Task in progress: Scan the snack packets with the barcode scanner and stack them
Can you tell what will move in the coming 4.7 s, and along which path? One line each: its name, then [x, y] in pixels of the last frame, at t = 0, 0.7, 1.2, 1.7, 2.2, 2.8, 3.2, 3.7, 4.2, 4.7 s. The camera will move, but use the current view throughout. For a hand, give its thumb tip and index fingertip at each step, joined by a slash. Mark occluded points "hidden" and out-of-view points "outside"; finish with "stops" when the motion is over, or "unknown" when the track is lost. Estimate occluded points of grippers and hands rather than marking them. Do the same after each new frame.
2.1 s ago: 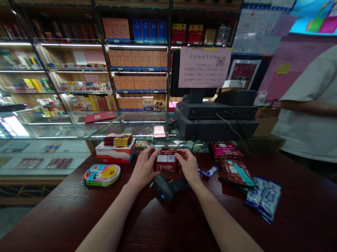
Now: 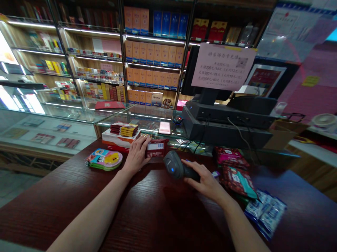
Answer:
red and teal snack packet: [156, 148] [157, 148] [157, 148] [157, 148] [163, 151] [172, 157] [172, 158] [175, 153] stops
black handheld barcode scanner: [178, 167] [179, 168] [171, 181] [169, 186] stops
right hand: [186, 178]/[182, 161] [186, 181]/[182, 167] [182, 191]/[175, 170] [180, 197]/[172, 176] [183, 168]/[180, 161] [182, 161]/[184, 160] [181, 161]/[186, 164] [187, 158]/[188, 163] [190, 162]/[186, 162] [190, 162]/[186, 156]

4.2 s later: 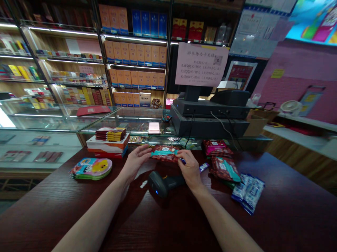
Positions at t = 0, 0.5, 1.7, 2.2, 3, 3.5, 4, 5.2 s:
red and teal snack packet: [165, 153] [165, 151] [164, 149] [166, 148] [152, 150] [145, 154] [141, 154] [140, 154]
left hand: [151, 153]/[148, 146] [152, 155]/[149, 145] [152, 158]/[153, 147] [149, 160]/[156, 148] [139, 167]/[144, 150] [132, 165]/[138, 154] [128, 161]/[134, 153] [126, 161]/[132, 152]
right hand: [179, 158]/[176, 159] [179, 159]/[175, 154] [176, 160]/[173, 146] [177, 159]/[174, 146] [159, 159]/[156, 147] [152, 162]/[149, 151] [148, 162]/[148, 152] [148, 161]/[148, 152]

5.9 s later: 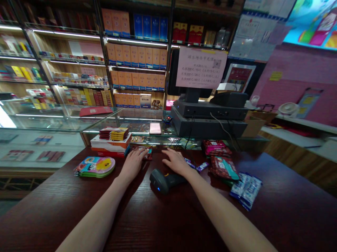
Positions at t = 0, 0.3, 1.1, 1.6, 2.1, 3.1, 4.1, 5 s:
red and teal snack packet: [224, 167] [224, 167] [224, 167] [225, 168] [229, 169] [227, 173] [183, 146] [168, 148]
left hand: [141, 158]/[149, 151] [148, 159]/[154, 155] [185, 155]/[188, 155] [211, 167]/[212, 160] [225, 181]/[221, 162] [211, 174]/[216, 164] [169, 145]/[167, 138] [157, 147]/[156, 146]
right hand: [163, 160]/[161, 151] [175, 161]/[171, 153] [212, 161]/[208, 154] [226, 162]/[222, 157] [230, 162]/[227, 157] [230, 167]/[228, 162] [191, 152]/[189, 147] [177, 154]/[177, 148]

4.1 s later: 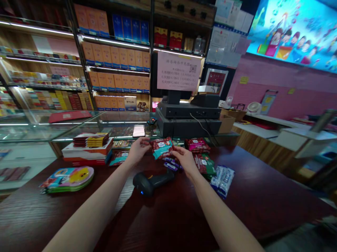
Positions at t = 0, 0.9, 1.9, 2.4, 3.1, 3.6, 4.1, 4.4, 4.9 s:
red and teal snack packet: [163, 147] [149, 150] [148, 150] [150, 152] [146, 154] [145, 158] [145, 158] [144, 159] [142, 159]
left hand: [151, 147]/[149, 140] [139, 151]/[138, 150] [139, 164]/[140, 155] [139, 162]/[140, 159] [135, 153]/[132, 158] [135, 154]/[133, 147] [141, 169]/[140, 145] [141, 168]/[142, 146] [139, 167]/[140, 149]
right hand: [172, 151]/[171, 147] [160, 155]/[160, 150] [161, 160]/[157, 151] [165, 158]/[160, 153] [160, 153]/[161, 157] [160, 152]/[160, 155] [160, 152]/[160, 154] [159, 153]/[158, 155] [158, 153]/[157, 150]

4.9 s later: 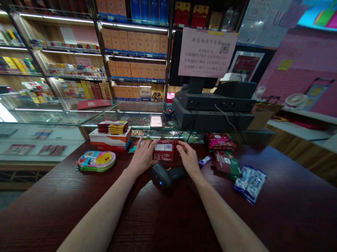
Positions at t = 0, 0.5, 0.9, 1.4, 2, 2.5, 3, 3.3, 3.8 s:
red and teal snack packet: [164, 150] [156, 144] [152, 142] [156, 146] stops
black handheld barcode scanner: [166, 176] [166, 176] [165, 176] [169, 169] [180, 157] [179, 158] [180, 158] [176, 164] [170, 174]
left hand: [157, 157]/[159, 140] [149, 152]/[149, 134] [147, 151]/[145, 133] [149, 153]/[149, 136] stops
right hand: [178, 145]/[176, 142] [177, 162]/[174, 151] [175, 187]/[166, 166] [177, 176]/[169, 165] [186, 167]/[182, 155] [186, 168]/[181, 156] [186, 168]/[182, 157] [184, 174]/[178, 158] [180, 183]/[172, 169]

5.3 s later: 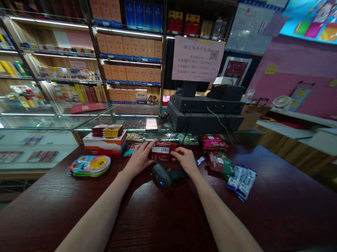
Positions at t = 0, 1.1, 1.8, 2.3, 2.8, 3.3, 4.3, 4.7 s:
red and teal snack packet: [162, 151] [159, 148] [161, 148] [162, 144] [149, 143] [143, 148] [136, 149] [137, 148]
left hand: [153, 159]/[155, 139] [146, 151]/[149, 148] [143, 152]/[151, 145] [148, 153]/[151, 140] [138, 150]/[142, 139] [131, 155]/[136, 147] [125, 154]/[129, 149] [125, 154]/[129, 149]
right hand: [171, 152]/[172, 155] [175, 151]/[171, 149] [178, 154]/[171, 147] [171, 158]/[170, 142] [160, 153]/[158, 139] [151, 156]/[149, 145] [144, 155]/[143, 148] [145, 156]/[144, 149]

